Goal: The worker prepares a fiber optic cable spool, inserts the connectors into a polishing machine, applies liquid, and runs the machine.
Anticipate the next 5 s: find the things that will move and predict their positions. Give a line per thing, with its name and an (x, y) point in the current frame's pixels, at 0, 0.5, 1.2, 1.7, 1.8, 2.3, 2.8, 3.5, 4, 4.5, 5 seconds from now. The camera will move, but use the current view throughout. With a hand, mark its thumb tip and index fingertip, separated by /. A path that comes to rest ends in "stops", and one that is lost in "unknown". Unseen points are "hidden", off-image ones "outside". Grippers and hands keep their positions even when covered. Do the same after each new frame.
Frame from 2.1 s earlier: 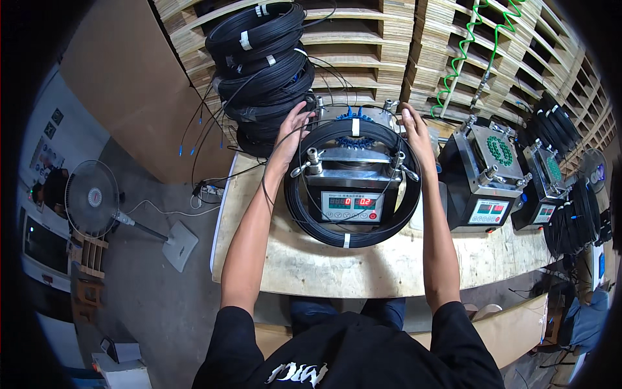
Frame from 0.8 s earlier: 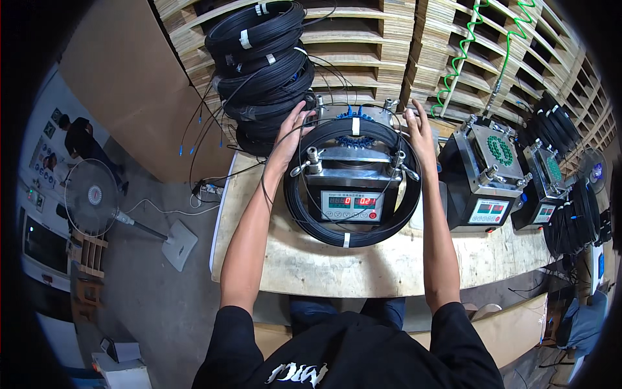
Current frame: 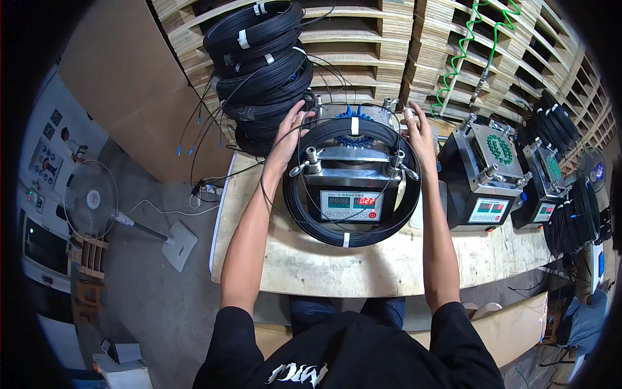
left hand: (302, 110)/(305, 102) (305, 112)/(305, 102) (302, 110)/(305, 102) (302, 109)/(308, 104) (302, 108)/(310, 105) (301, 108)/(309, 104) (299, 107)/(304, 104) (302, 108)/(306, 107) (304, 111)/(309, 110) (303, 110)/(315, 111) (304, 111)/(309, 107)
right hand: (406, 111)/(410, 102) (406, 112)/(409, 102) (406, 115)/(408, 102) (405, 116)/(405, 103) (406, 116)/(405, 104) (406, 114)/(402, 109) (409, 112)/(402, 105) (408, 113)/(405, 104) (405, 114)/(398, 107) (405, 113)/(400, 110) (411, 113)/(404, 107)

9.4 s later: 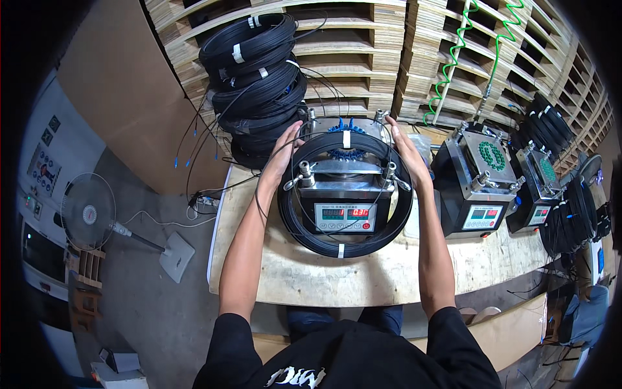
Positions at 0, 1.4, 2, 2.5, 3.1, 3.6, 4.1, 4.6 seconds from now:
metal clamp lever: (384, 118) (389, 117) (372, 112) (367, 116) stops
left hand: (297, 126)/(303, 123) (294, 132)/(301, 128) (291, 130)/(293, 123) (299, 108)/(305, 107) (305, 108)/(309, 104) (309, 118)/(318, 118) (296, 189)/(289, 179) (294, 176)/(295, 185)
right hand: (395, 128)/(388, 117) (384, 107)/(383, 108) (380, 100)/(365, 111) (386, 127)/(384, 122) (387, 128)/(383, 124) (394, 130)/(389, 127) (403, 169)/(407, 173) (400, 177)/(404, 185)

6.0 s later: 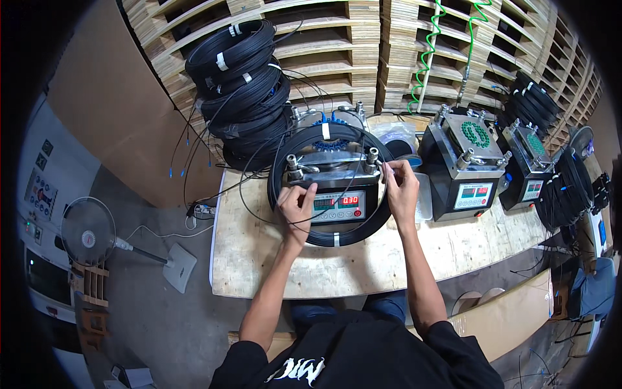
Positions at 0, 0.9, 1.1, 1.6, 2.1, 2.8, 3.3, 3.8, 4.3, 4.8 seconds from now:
metal clamp lever: (385, 168) (357, 169) stops
blue fiber connector: hidden hidden hidden hidden hidden (325, 120) (325, 118) (329, 113) (330, 107) (332, 108)
left hand: (314, 187)/(307, 198) (291, 186)/(269, 162) (245, 211)/(248, 198) (314, 118)/(314, 113) (327, 123)/(322, 117) (327, 123)/(316, 119) (326, 124)/(317, 119) (325, 121)/(321, 118) (326, 107)/(318, 110) (328, 111)/(326, 115)
right hand: (382, 168)/(388, 167) (350, 172)/(359, 168) (386, 196)/(380, 184) (333, 127)/(340, 123) (336, 116)/(343, 117) (343, 118)/(350, 115) (342, 118)/(349, 115) (342, 121)/(348, 115) (340, 117)/(346, 113) (330, 117)/(327, 109)

